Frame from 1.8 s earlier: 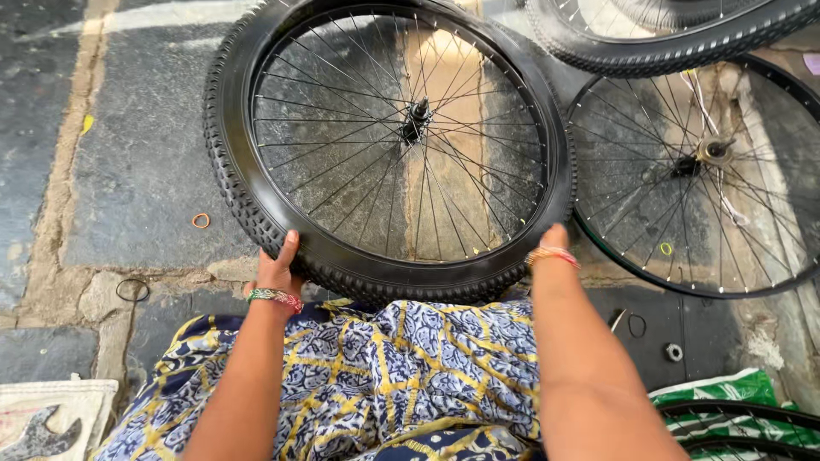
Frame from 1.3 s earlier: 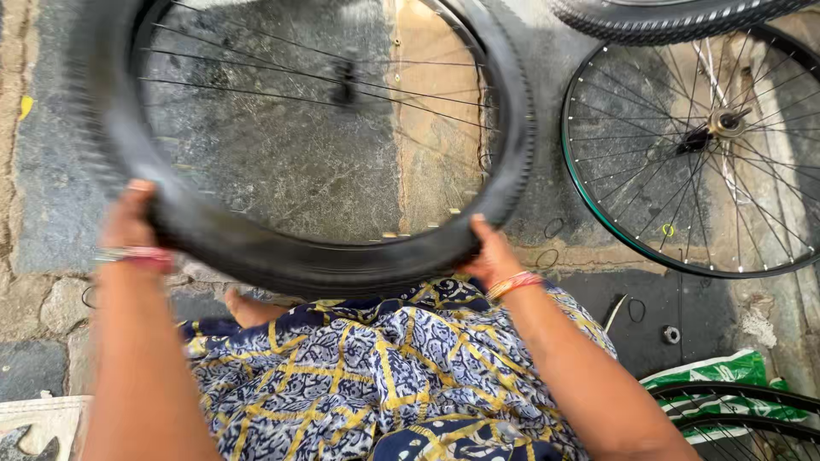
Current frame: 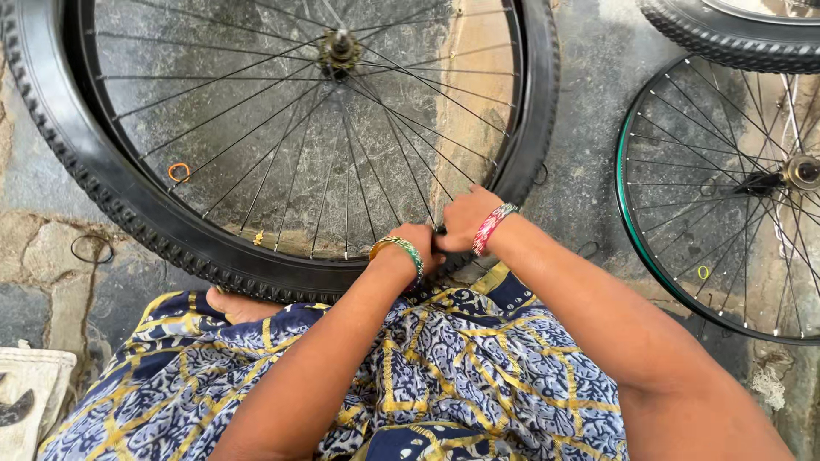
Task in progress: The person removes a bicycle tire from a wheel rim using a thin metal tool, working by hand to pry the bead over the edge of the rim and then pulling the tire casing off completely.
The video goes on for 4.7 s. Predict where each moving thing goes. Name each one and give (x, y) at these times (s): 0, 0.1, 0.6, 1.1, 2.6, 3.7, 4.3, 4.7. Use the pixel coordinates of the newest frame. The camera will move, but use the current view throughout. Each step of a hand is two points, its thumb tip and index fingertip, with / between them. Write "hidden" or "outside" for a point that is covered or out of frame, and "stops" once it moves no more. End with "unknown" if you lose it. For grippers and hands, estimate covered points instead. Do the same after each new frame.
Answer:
bicycle wheel with black knobby tire: (314, 64) (320, 62) (339, 63) (345, 67) (335, 58) (381, 67) (374, 51) (378, 49)
left hand: (441, 262)/(425, 243) (441, 270)/(424, 253) (437, 272)/(418, 256) (434, 271)/(429, 252) (179, 201)/(171, 193) (198, 171)/(161, 173) (196, 173)/(189, 156) (200, 177)/(189, 161)
right hand: (438, 240)/(464, 234) (445, 246)/(462, 238) (475, 211)/(498, 209) (452, 221)/(494, 235) (324, 230)/(321, 231) (221, 120)/(215, 117) (209, 114)/(174, 155) (208, 117)/(214, 106)

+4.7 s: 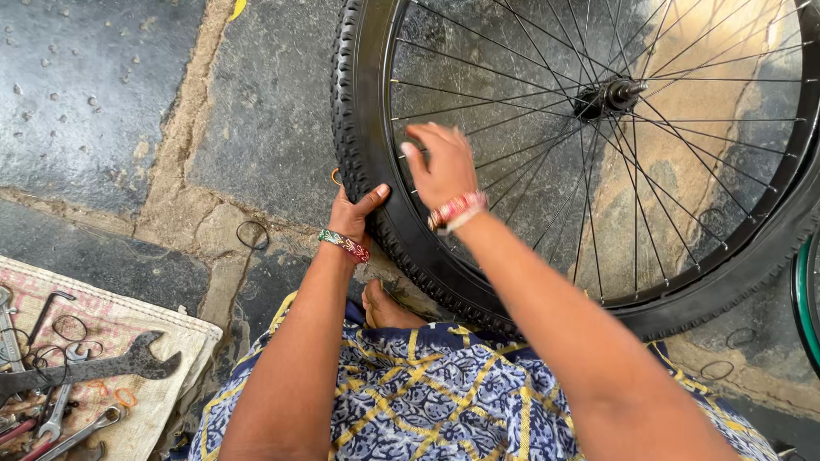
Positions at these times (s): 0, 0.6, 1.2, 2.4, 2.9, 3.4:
bicycle wheel with black knobby tire: (597, 102) (602, 93) (588, 99) (599, 101) (583, 99) (576, 86)
left hand: (385, 190)/(373, 171) (386, 198)/(386, 176) (370, 199)/(368, 178) (362, 101)/(352, 73) (355, 94)/(352, 69) (351, 97)/(350, 67)
right hand: (417, 140)/(418, 128) (379, 162)/(392, 145) (361, 146)/(380, 129) (374, 175)/(400, 177) (413, 3)/outside outside

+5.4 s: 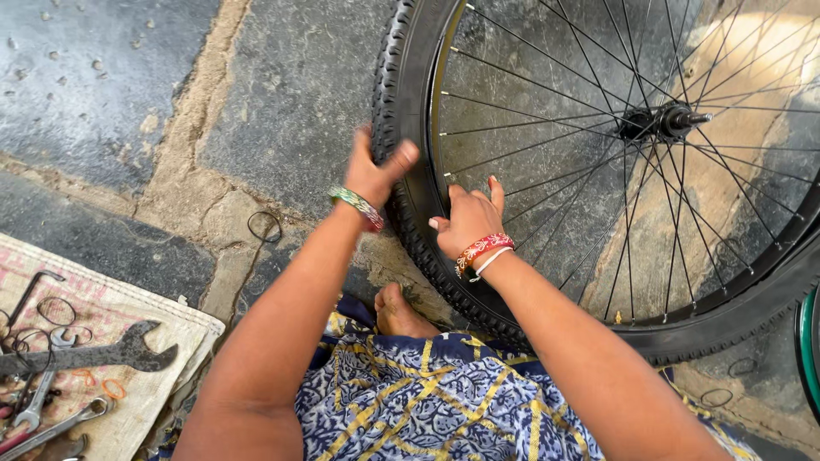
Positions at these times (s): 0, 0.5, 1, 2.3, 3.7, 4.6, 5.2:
bicycle wheel with black knobby tire: (643, 124) (648, 128) (668, 139) (656, 132) (651, 128) (671, 144) (656, 138)
left hand: (401, 149)/(372, 125) (400, 122)/(383, 102) (444, 217)/(430, 199) (434, 209)/(427, 183) (430, 203)/(428, 183) (430, 199)/(428, 176) (427, 196)/(424, 171)
right hand: (436, 224)/(451, 204) (440, 206)/(460, 192) (429, 173)/(453, 162) (522, 237)/(498, 244) (456, 194)/(465, 182) (476, 274)/(473, 268) (451, 246)/(463, 232)

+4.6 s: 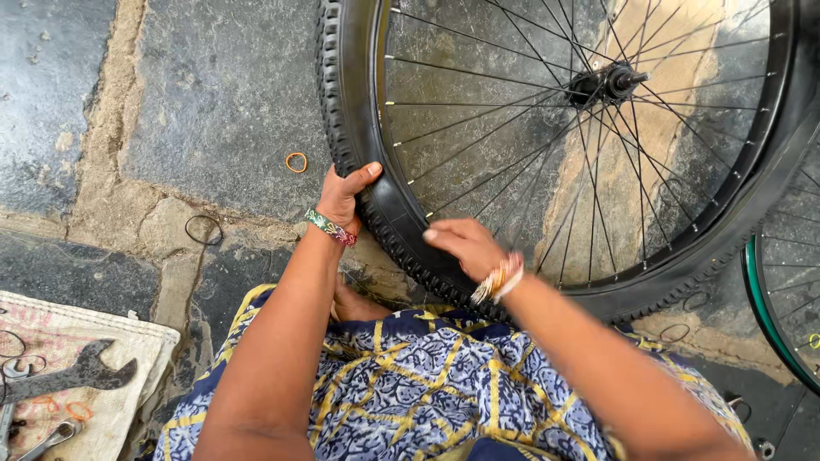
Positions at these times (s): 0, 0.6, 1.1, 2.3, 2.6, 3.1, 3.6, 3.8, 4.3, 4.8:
bicycle wheel with black knobby tire: (589, 87) (579, 85) (589, 87) (590, 82) (582, 86) (591, 83) (579, 86) (582, 87) (590, 93) (512, 84)
left hand: (376, 171)/(373, 149) (373, 168)/(369, 146) (366, 151)/(357, 139) (383, 178)/(381, 158) (381, 173)/(380, 156) (380, 173)/(378, 156) (378, 172)/(375, 157) (382, 174)/(376, 156) (379, 174)/(374, 156) (336, 145)/(344, 154)
right hand: (433, 238)/(430, 235) (408, 216)/(419, 202) (398, 197)/(413, 196) (436, 234)/(436, 224) (423, 195)/(428, 172) (403, 209)/(414, 196) (388, 183)/(398, 161) (444, 194)/(436, 169) (465, 288)/(470, 288) (783, 286)/(774, 263)

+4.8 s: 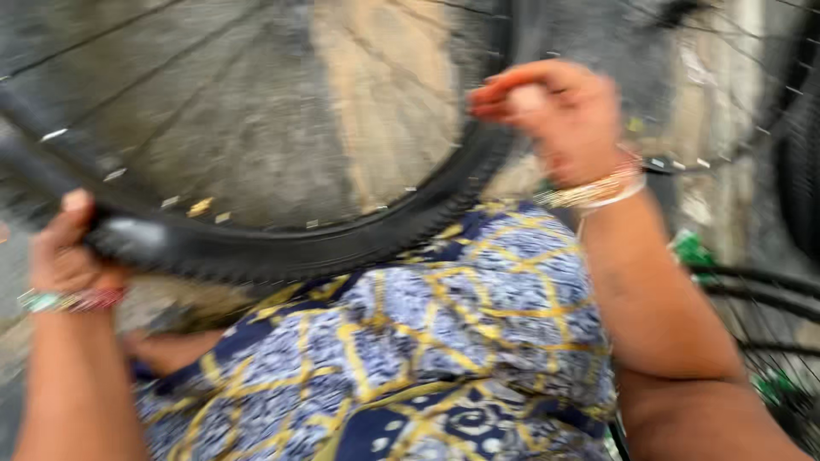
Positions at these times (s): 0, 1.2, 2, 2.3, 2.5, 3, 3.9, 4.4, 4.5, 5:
bicycle wheel with black knobby tire: (243, 32) (306, 8) (299, 8) (298, 2) (299, 5) (302, 4) (302, 7) (294, 11) stops
flat screwdriver with reddish handle: hidden (313, 167) (202, 148) (128, 214) (175, 279) (247, 299) (261, 178) (230, 171) (228, 170) (264, 309)
left hand: (81, 195)/(106, 198) (163, 188)/(154, 175) (148, 186)/(140, 169) (149, 188)/(142, 173) (156, 190)/(141, 174) (157, 190)/(136, 173) (133, 181)/(117, 159) (127, 181)/(111, 157) (128, 182)/(112, 158) (132, 182)/(116, 162)
right hand: (526, 114)/(515, 97) (357, 142)/(360, 145) (279, 119)/(249, 93) (201, 185)/(171, 178) (205, 317)/(179, 320) (284, 367)/(276, 356) (335, 149)/(319, 139) (323, 124)/(310, 109) (301, 130)/(281, 113) (256, 380)/(258, 361)

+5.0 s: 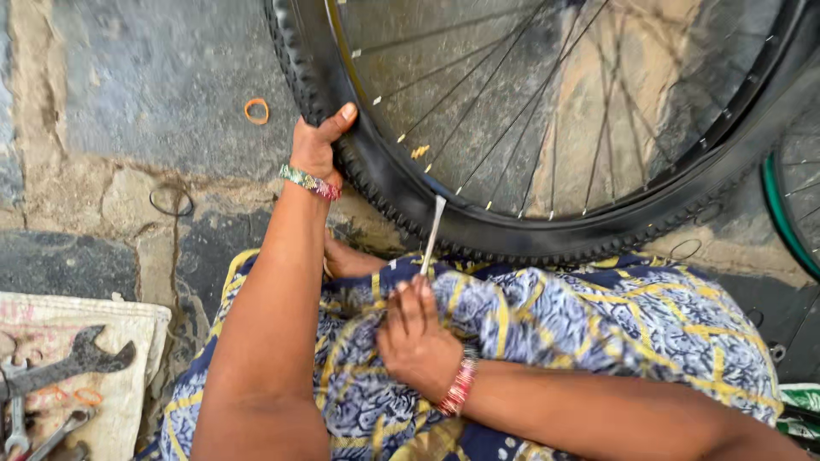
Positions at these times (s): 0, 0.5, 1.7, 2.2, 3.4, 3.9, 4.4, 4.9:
bicycle wheel with black knobby tire: (564, 10) (567, 9) (573, 5) (573, 12) (552, 13) (553, 22) (546, 37) (542, 43)
flat screwdriver with reddish handle: (424, 271) (418, 260) (562, 190) (532, 158) (423, 267) (480, 259) (568, 206) (545, 157)
left hand: (352, 111)/(341, 88) (383, 153)/(355, 110) (401, 180)/(352, 119) (402, 181)/(352, 117) (421, 194)/(322, 144) (418, 197)/(322, 150) stops
right hand: (384, 328)/(391, 313) (396, 325)/(397, 312) (569, 194)/(561, 195) (569, 142)/(574, 132) (397, 330)/(392, 315) (502, 311)/(496, 317) (619, 206)/(606, 212) (571, 132)/(557, 122)

